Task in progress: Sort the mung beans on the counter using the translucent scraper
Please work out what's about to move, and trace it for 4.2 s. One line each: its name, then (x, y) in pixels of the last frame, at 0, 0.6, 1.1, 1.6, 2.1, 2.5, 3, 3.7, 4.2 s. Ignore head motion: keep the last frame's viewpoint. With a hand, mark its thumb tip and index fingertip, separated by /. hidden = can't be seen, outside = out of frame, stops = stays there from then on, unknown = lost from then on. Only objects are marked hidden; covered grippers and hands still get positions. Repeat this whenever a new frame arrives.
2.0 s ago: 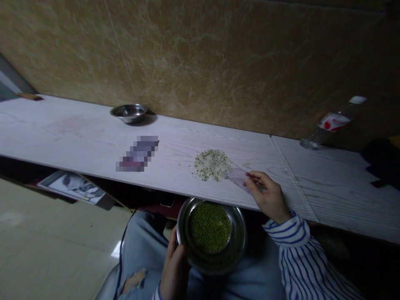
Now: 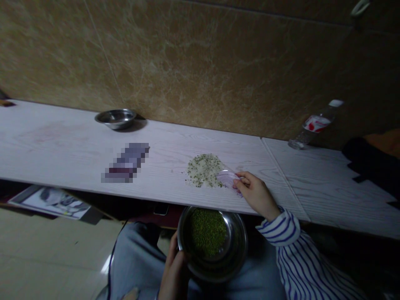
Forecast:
translucent plastic scraper: (229, 179) (225, 186) (225, 189) (218, 191) (237, 197) (231, 199) (227, 198) (221, 201) (216, 195)
right hand: (234, 180)/(232, 177) (232, 185)/(230, 181) (233, 191)/(232, 187) (224, 194)/(223, 190) (244, 197)/(244, 193) (239, 199)/(238, 195) (234, 197)/(231, 193) (230, 200)/(227, 197) (222, 193)/(218, 190)

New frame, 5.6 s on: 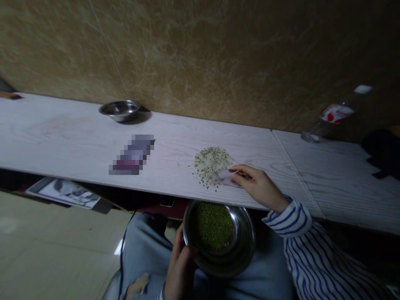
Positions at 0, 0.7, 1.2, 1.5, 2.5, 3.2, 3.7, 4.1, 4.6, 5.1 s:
translucent plastic scraper: (227, 177) (233, 181) (228, 187) (224, 183) (219, 183) (209, 185) (212, 194) (210, 182) (209, 169) (217, 161)
steel bowl of mung beans: (219, 237) (219, 236) (220, 238) (220, 237) (215, 236) (209, 232) (212, 235) stops
left hand: (194, 242)/(190, 218) (193, 241)/(189, 218) (195, 241)/(191, 218) (194, 240)/(189, 217) (190, 241)/(187, 217) (184, 239)/(181, 217) (188, 240)/(184, 217) stops
right hand: (231, 176)/(226, 172) (240, 180)/(236, 177) (236, 186)/(232, 182) (232, 183)/(228, 180) (227, 183)/(222, 179) (217, 182)/(213, 178) (222, 191)/(216, 187) (219, 181)/(215, 178) (217, 168)/(213, 165) (223, 159)/(220, 156)

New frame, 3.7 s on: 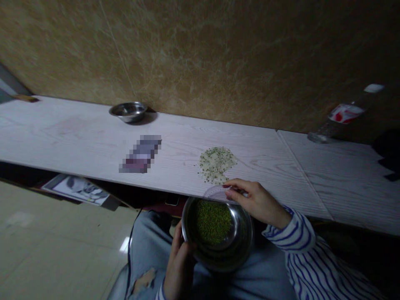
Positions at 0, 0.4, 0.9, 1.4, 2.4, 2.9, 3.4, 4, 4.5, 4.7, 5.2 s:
translucent plastic scraper: (217, 193) (216, 181) (215, 169) (222, 161) (215, 167) (222, 172) (221, 175) (221, 180) (220, 183) (224, 184) (224, 186)
right hand: (227, 190)/(221, 186) (224, 181)/(220, 177) (222, 167)/(219, 165) (228, 159)/(225, 156) (223, 165)/(218, 163) (231, 171)/(226, 168) (230, 175)/(226, 173) (230, 179)/(226, 176) (229, 182)/(224, 179) (232, 183)/(227, 180) (232, 185)/(227, 181)

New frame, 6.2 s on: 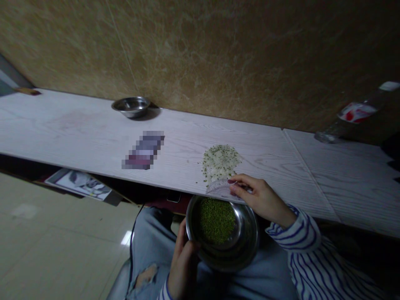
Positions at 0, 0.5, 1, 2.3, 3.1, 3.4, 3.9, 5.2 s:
translucent plastic scraper: (221, 187) (219, 187) (223, 184) (222, 179) (218, 176) (220, 175) (211, 175) (231, 182)
steel bowl of mung beans: (223, 232) (221, 231) (221, 231) (219, 230) (218, 231) (217, 229) (208, 226) (211, 239)
left hand: (199, 237)/(194, 214) (197, 236)/(193, 214) (196, 238)/(193, 215) (194, 236)/(191, 213) (194, 236)/(190, 213) (193, 236)/(189, 213) (183, 234)/(179, 210) (183, 245)/(180, 222)
right hand: (231, 186)/(225, 183) (228, 187)/(225, 182) (232, 184)/(229, 181) (230, 179)/(227, 176) (226, 177)/(224, 174) (228, 175)/(226, 172) (221, 175)/(217, 171) (240, 181)/(237, 177)

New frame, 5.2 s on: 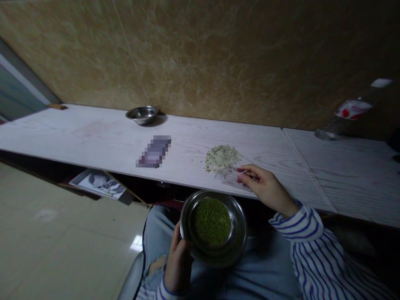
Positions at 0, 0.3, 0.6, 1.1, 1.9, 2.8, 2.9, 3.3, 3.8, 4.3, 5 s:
translucent plastic scraper: (229, 176) (245, 174) (253, 173) (256, 174) (199, 165) (224, 158) (229, 157) (235, 141) (211, 139) (200, 154) (220, 156)
steel bowl of mung beans: (214, 228) (222, 232) (226, 232) (228, 232) (213, 224) (220, 225) (221, 225) (221, 224) (217, 221) (213, 221) (219, 223)
left hand: (188, 233)/(186, 214) (199, 235)/(197, 216) (201, 233)/(199, 216) (202, 227)/(200, 213) (189, 221)/(187, 211) (197, 223)/(192, 211) (197, 222)/(193, 210) (199, 221)/(194, 209) (193, 218)/(190, 208) (190, 222)/(188, 210) (194, 219)/(190, 209)
right hand: (237, 174)/(235, 172) (254, 174)/(252, 171) (261, 173)/(260, 171) (257, 172)/(261, 171) (204, 166)/(205, 167) (228, 158)/(230, 160) (232, 156)/(233, 158) (237, 140)/(237, 140) (216, 135)/(213, 136) (206, 146)/(200, 149) (227, 148)/(219, 152)

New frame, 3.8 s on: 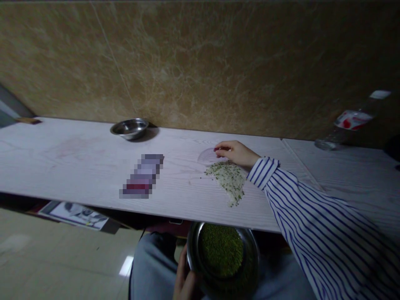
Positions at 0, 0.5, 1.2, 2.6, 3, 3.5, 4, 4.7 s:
translucent plastic scraper: (211, 157) (199, 175) (222, 177) (220, 168) (223, 174) (226, 178) (218, 154) (195, 181)
steel bowl of mung beans: (223, 259) (219, 259) (226, 261) (227, 261) (227, 259) (230, 255) (221, 255) (216, 253)
pile of mung beans and rice: (229, 179) (228, 184) (231, 183) (228, 183) (225, 185) (225, 188) (226, 184) (226, 190)
left hand: (194, 260)/(189, 240) (190, 265)/(187, 243) (196, 260)/(190, 241) (198, 262)/(192, 239) (200, 261)/(192, 235) (204, 258)/(193, 230) (194, 264)/(184, 235) (190, 261)/(181, 233)
right hand: (216, 152)/(212, 153) (206, 166)/(199, 169) (229, 167)/(221, 172) (225, 163)/(219, 163) (227, 169)/(220, 170) (232, 173)/(223, 171) (224, 153)/(218, 151) (199, 172)/(191, 174)

